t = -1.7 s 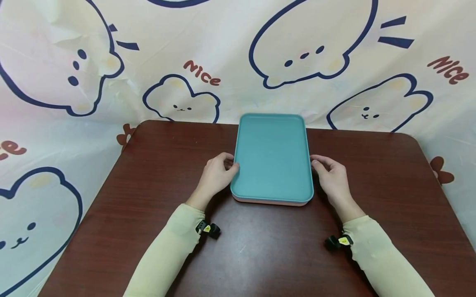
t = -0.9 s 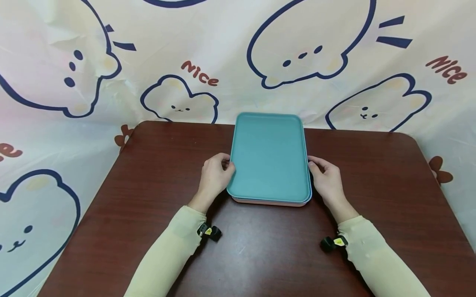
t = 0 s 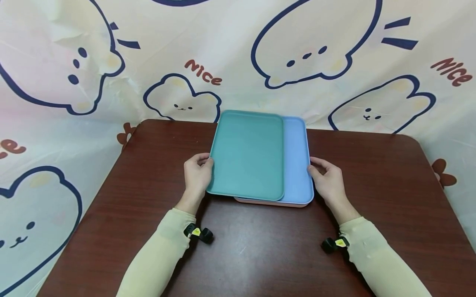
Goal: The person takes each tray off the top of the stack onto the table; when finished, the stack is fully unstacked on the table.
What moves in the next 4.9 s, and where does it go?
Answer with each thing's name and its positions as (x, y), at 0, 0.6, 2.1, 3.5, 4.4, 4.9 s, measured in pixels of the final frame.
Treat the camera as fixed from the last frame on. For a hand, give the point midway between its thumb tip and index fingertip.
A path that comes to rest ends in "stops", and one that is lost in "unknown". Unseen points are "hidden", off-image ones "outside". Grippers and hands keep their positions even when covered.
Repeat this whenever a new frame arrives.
teal tray: (249, 153) (228, 152) (177, 153) (172, 154) stops
left hand: (206, 156) (185, 156) (135, 158) (132, 157) (172, 152) (211, 154)

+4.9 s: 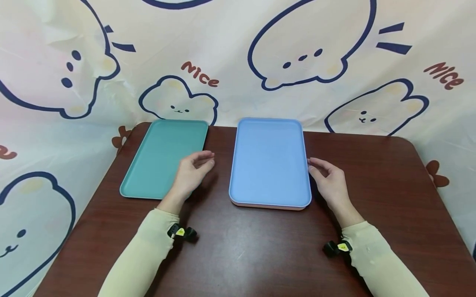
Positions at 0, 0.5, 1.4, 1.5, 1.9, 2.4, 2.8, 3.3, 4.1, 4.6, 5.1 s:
blue tray: (270, 160) (270, 160) (259, 160) (257, 160) (246, 159) (237, 158) (232, 157) (233, 158) (255, 157) (276, 158) (300, 161)
left hand: (208, 157) (230, 162) (218, 163) (215, 163) (205, 161) (195, 160) (191, 160) (191, 158) (194, 161) stops
right hand: (304, 162) (303, 166) (289, 167) (286, 167) (276, 166) (266, 165) (261, 164) (262, 163) (286, 159) (308, 163) (335, 167)

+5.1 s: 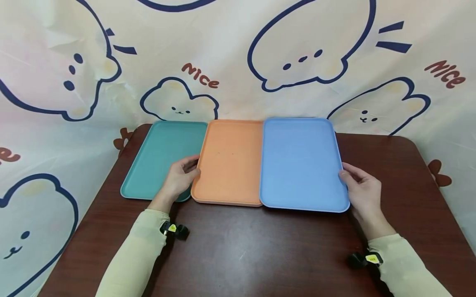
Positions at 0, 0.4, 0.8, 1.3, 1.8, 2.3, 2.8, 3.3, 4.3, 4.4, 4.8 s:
blue tray: (301, 162) (310, 166) (308, 166) stops
right hand: (336, 167) (343, 171) (340, 170) (336, 174) (338, 169) (319, 161) (289, 159) (269, 160) (262, 163) (262, 163) (264, 160)

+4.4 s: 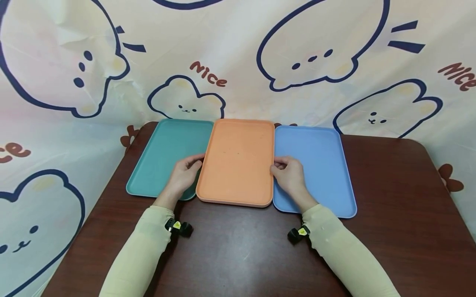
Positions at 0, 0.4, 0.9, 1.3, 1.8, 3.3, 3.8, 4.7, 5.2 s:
orange tray: (239, 160) (241, 159) (254, 159) (273, 160) (306, 162) (386, 171) (394, 172) (390, 176) (390, 176)
right hand: (268, 163) (271, 161) (284, 159) (304, 159) (339, 162) (423, 173) (433, 170) (432, 181) (423, 171)

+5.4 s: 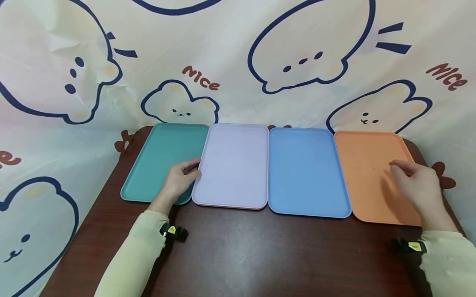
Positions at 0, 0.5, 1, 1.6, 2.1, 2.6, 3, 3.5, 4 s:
lavender tray: (234, 163) (234, 163) (234, 163) (234, 163) (234, 163) (236, 161) (241, 160) (255, 169) (266, 182)
right hand: (391, 162) (337, 158) (295, 159) (267, 165) (262, 168) (264, 165) (270, 162) (284, 163) (296, 165)

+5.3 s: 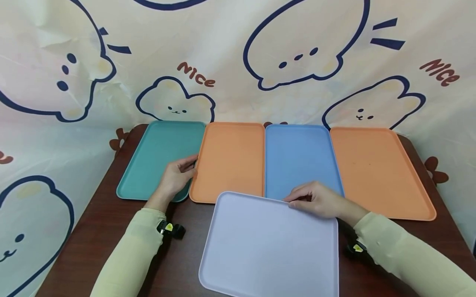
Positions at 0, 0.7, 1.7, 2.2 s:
lavender tray: (274, 247) (269, 255) stops
right hand: (282, 205) (274, 211) stops

